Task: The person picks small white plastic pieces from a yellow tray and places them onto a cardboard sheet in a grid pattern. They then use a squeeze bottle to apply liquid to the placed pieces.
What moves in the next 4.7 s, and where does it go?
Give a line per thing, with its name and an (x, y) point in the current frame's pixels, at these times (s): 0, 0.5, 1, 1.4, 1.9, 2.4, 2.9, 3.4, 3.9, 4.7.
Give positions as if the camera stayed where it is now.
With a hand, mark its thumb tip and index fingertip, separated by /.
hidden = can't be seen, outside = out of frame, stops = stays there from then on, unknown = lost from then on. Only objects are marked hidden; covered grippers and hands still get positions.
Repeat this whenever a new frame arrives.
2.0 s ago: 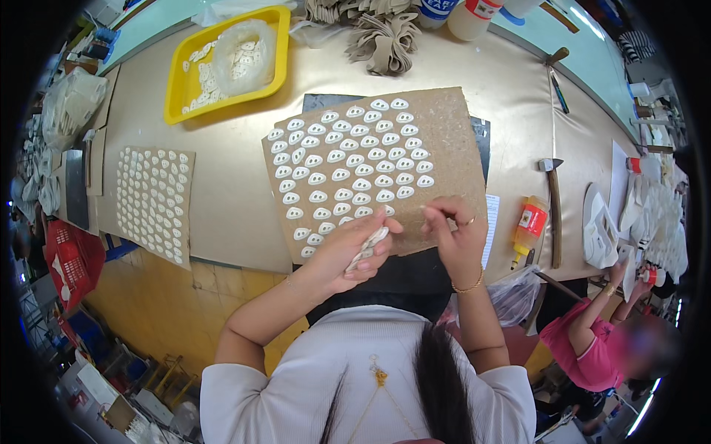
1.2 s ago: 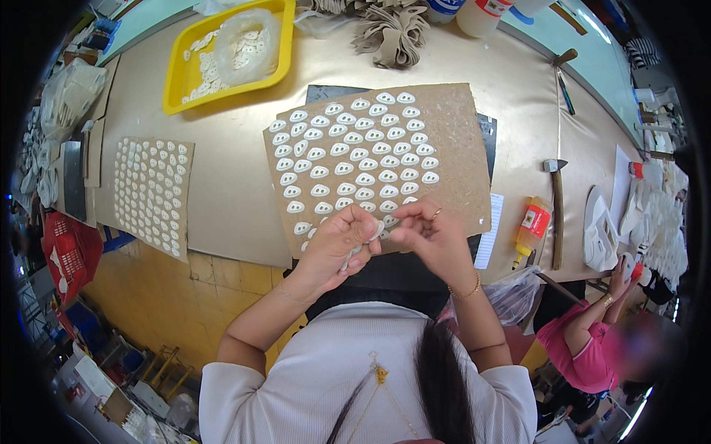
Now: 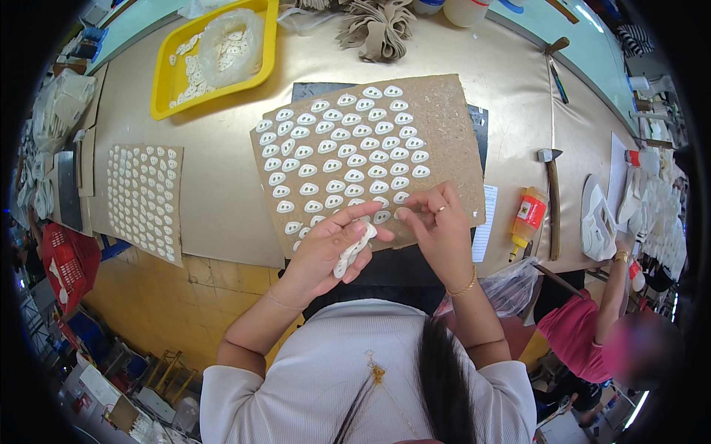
bunch of white plastic pieces: (353, 251) (353, 256) (340, 241) (347, 243) (339, 249) (332, 246) (330, 246) (332, 246) (338, 243) (355, 244)
white plastic piece: hidden hidden hidden hidden (399, 234) (399, 237) (401, 239) (386, 240) (386, 238) (401, 225)
white plastic piece: hidden hidden hidden hidden hidden hidden hidden hidden (355, 228) (424, 186)
left hand: (362, 221)/(380, 208) (367, 227)/(366, 229) (347, 212)/(359, 210) (359, 220)/(361, 218) (348, 215)/(356, 220) (336, 213)/(350, 218) (336, 216)/(355, 211) (340, 222)/(350, 216) (349, 228)/(354, 220) (368, 227)/(376, 231)
right hand: (403, 213)/(410, 199) (402, 223)/(403, 211) (405, 229)/(408, 224) (409, 221)/(415, 212) (398, 238)/(399, 223) (403, 245)/(399, 232) (400, 245)/(399, 235) (390, 242)/(394, 237) (393, 234)/(400, 227) (428, 188)/(431, 183)

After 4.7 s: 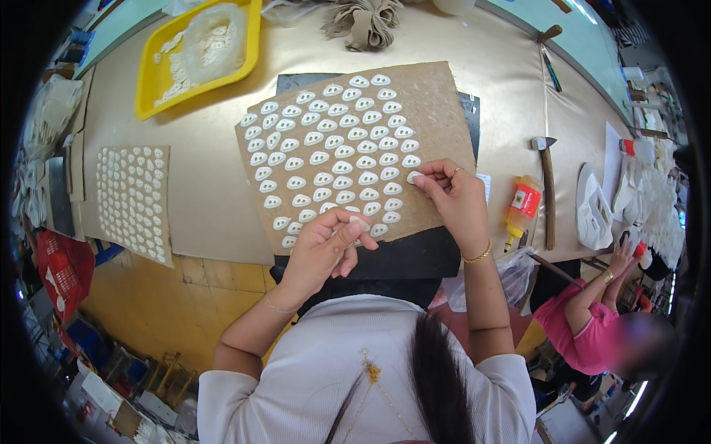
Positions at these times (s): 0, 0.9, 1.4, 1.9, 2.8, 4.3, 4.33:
bunch of white plastic pieces: (344, 239) (347, 254) (350, 251) (351, 241) (352, 250) stops
white plastic piece: hidden hidden (365, 224) (382, 227) (411, 205) stops
left hand: (357, 221)/(366, 224) (354, 220)/(376, 225) (361, 224)/(369, 214) (372, 232)/(369, 232) (364, 222)/(365, 220) (368, 233)/(373, 228) (368, 233)/(372, 230)
right hand: (419, 179)/(422, 174) (422, 201)/(422, 195) (418, 194)/(425, 187) (389, 228)/(386, 221) (419, 204)/(427, 197) (399, 240)/(410, 227) (395, 244)/(405, 233)

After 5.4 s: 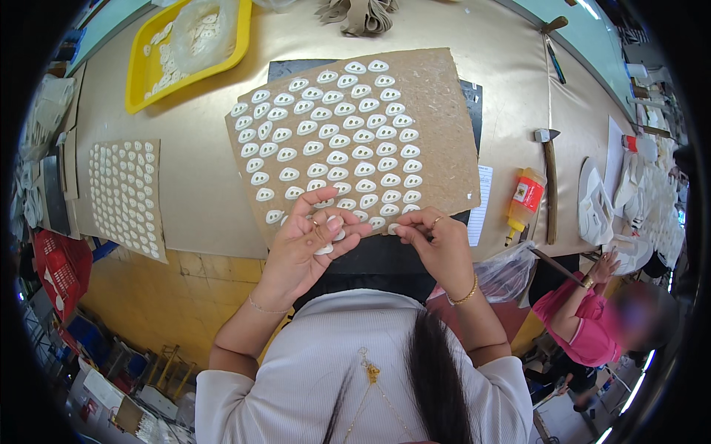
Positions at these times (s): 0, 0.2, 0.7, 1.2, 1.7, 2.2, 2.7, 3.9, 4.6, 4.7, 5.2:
bunch of white plastic pieces: (330, 235) (331, 238) (338, 244) (348, 241) (332, 229) (324, 210) (330, 197) hidden hidden hidden hidden
white plastic piece: hidden hidden (367, 235) (427, 126) (398, 64) stops
white plastic piece: hidden hidden hidden hidden hidden (351, 179) (365, 169) (404, 77) stops
white plastic piece: hidden hidden hidden hidden hidden hidden hidden (353, 173) (414, 93) stops
white plastic piece: hidden hidden hidden hidden hidden hidden hidden hidden (333, 201) (331, 194) (335, 178)
left hand: (337, 219)/(336, 192) (339, 221)/(337, 199) (361, 228)/(357, 219) (356, 216)/(368, 194) (338, 207)/(343, 192) (337, 180)/(341, 174) (359, 178)/(356, 167) (344, 180)/(340, 166) (338, 200)/(327, 137) (335, 192)/(322, 132) (332, 176)/(321, 142)
right hand: (401, 229)/(403, 223) (400, 228)/(407, 223) (378, 243)/(382, 222) (430, 125)/(431, 117) (405, 60)/(412, 61) (360, 169)/(370, 165) (374, 176)/(373, 171) (360, 166)/(365, 157) (417, 87)/(421, 86) (413, 88)/(418, 87) (405, 96)/(420, 90)

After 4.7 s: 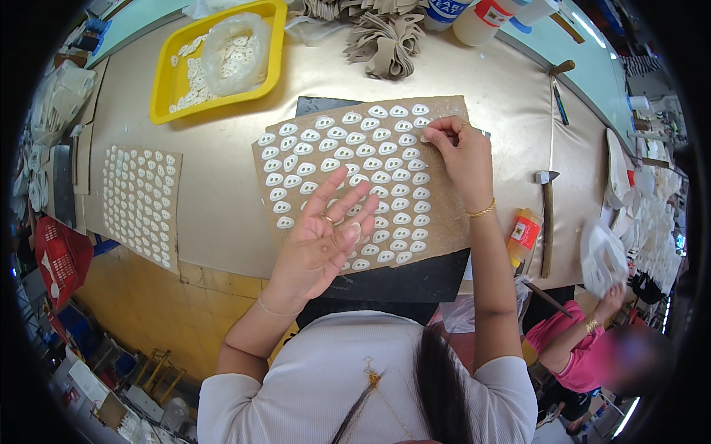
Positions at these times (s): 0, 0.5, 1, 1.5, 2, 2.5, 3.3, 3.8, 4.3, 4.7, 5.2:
bunch of white plastic pieces: hidden hidden hidden hidden (195, 81) (184, 93) (175, 83) (356, 197) (362, 223) (361, 218) (363, 223)
white plastic piece: (353, 231) (355, 216) (384, 216) (453, 184) (431, 150) stops
white plastic piece: hidden hidden hidden hidden hidden hidden hidden (385, 187) (420, 198) (435, 163) (437, 163)
left hand: (357, 229)/(345, 171) (353, 213)/(343, 179) (331, 176)/(330, 160) (208, 95)/(203, 58) (202, 92)/(193, 88) (187, 79)/(183, 78) (175, 65)/(188, 55) (375, 191)/(380, 173) (383, 219)/(381, 209) (361, 204)/(378, 198) (383, 222)/(374, 203)
right hand: (428, 132)/(432, 131) (421, 141)/(435, 135) (387, 216)/(399, 210) (458, 184)/(459, 177) (431, 153)/(438, 149) (454, 150)/(463, 145) (448, 167)/(452, 163) (392, 198)/(393, 183) (425, 198)/(421, 186) (439, 164)/(442, 161) (393, 210)/(394, 200)

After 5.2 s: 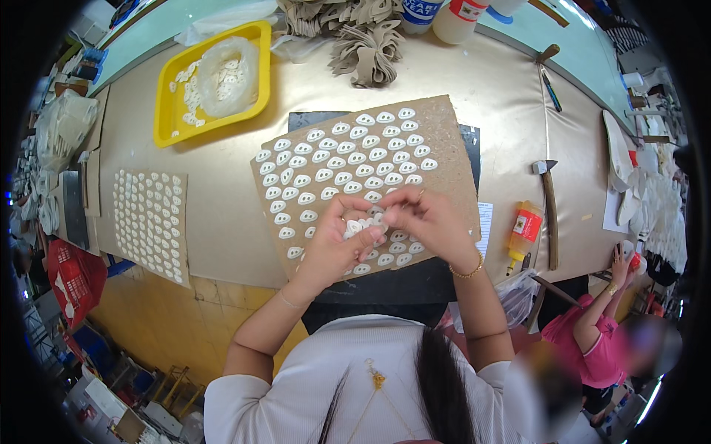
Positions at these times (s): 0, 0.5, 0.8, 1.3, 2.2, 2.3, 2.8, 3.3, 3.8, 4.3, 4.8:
bunch of white plastic pieces: (359, 229) (366, 256) (365, 253) (374, 243) (371, 253) (373, 254) (370, 248) (364, 258) (372, 253) (369, 256) (373, 263)
white plastic piece: (377, 211) (439, 202) (440, 180) (440, 180) (433, 180) stops
white plastic piece: hidden hidden hidden hidden (422, 210) (433, 199) stops
white plastic piece: hidden hidden hidden hidden hidden hidden (387, 241) (448, 208) (444, 212) (432, 212) (434, 210)
white plastic piece: hidden hidden hidden hidden hidden hidden hidden hidden hidden (388, 240) (428, 239)
left hand: (378, 226)/(369, 208) (380, 241)/(382, 238) (380, 239)/(383, 238) (377, 226)/(388, 219) (382, 238)/(391, 234) (382, 236)/(391, 231) (380, 237)/(382, 239) (369, 234)/(387, 232) (378, 236)/(390, 228) (380, 239)/(381, 248) (387, 246)/(398, 254)
right hand: (388, 214)/(389, 204) (439, 195)/(438, 192) (446, 183)/(445, 181) (446, 178)/(449, 175) (429, 214)/(426, 208) (438, 200)/(439, 194) (430, 204)/(437, 197) (446, 212)/(446, 204) (444, 208)/(443, 202) (436, 210)/(446, 201) (427, 240)/(428, 238)

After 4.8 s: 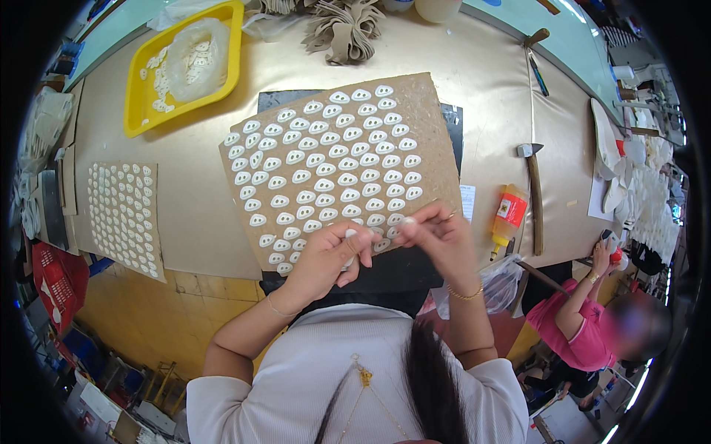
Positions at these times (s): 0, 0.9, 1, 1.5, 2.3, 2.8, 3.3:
bunch of white plastic pieces: (349, 250) (353, 256) (357, 261) (344, 259) (345, 260) (352, 271) (342, 265)
white plastic piece: (408, 223) (413, 208) stops
white plastic piece: hidden (363, 233) (370, 244) (441, 216) (412, 221) stops
white plastic piece: hidden hidden hidden hidden (370, 239) (441, 226) (413, 236)
left hand: (364, 232)/(376, 239) (366, 233)/(375, 219) (370, 242)/(379, 222) (350, 229)/(365, 234) (360, 235)/(359, 244) (364, 235)/(375, 255) (353, 236)/(375, 232)
right hand: (406, 225)/(407, 222) (388, 246)/(390, 224) (378, 260)/(378, 240) (438, 219)/(436, 213) (418, 218)/(427, 205) (429, 232)/(434, 223) (417, 236)/(420, 235)

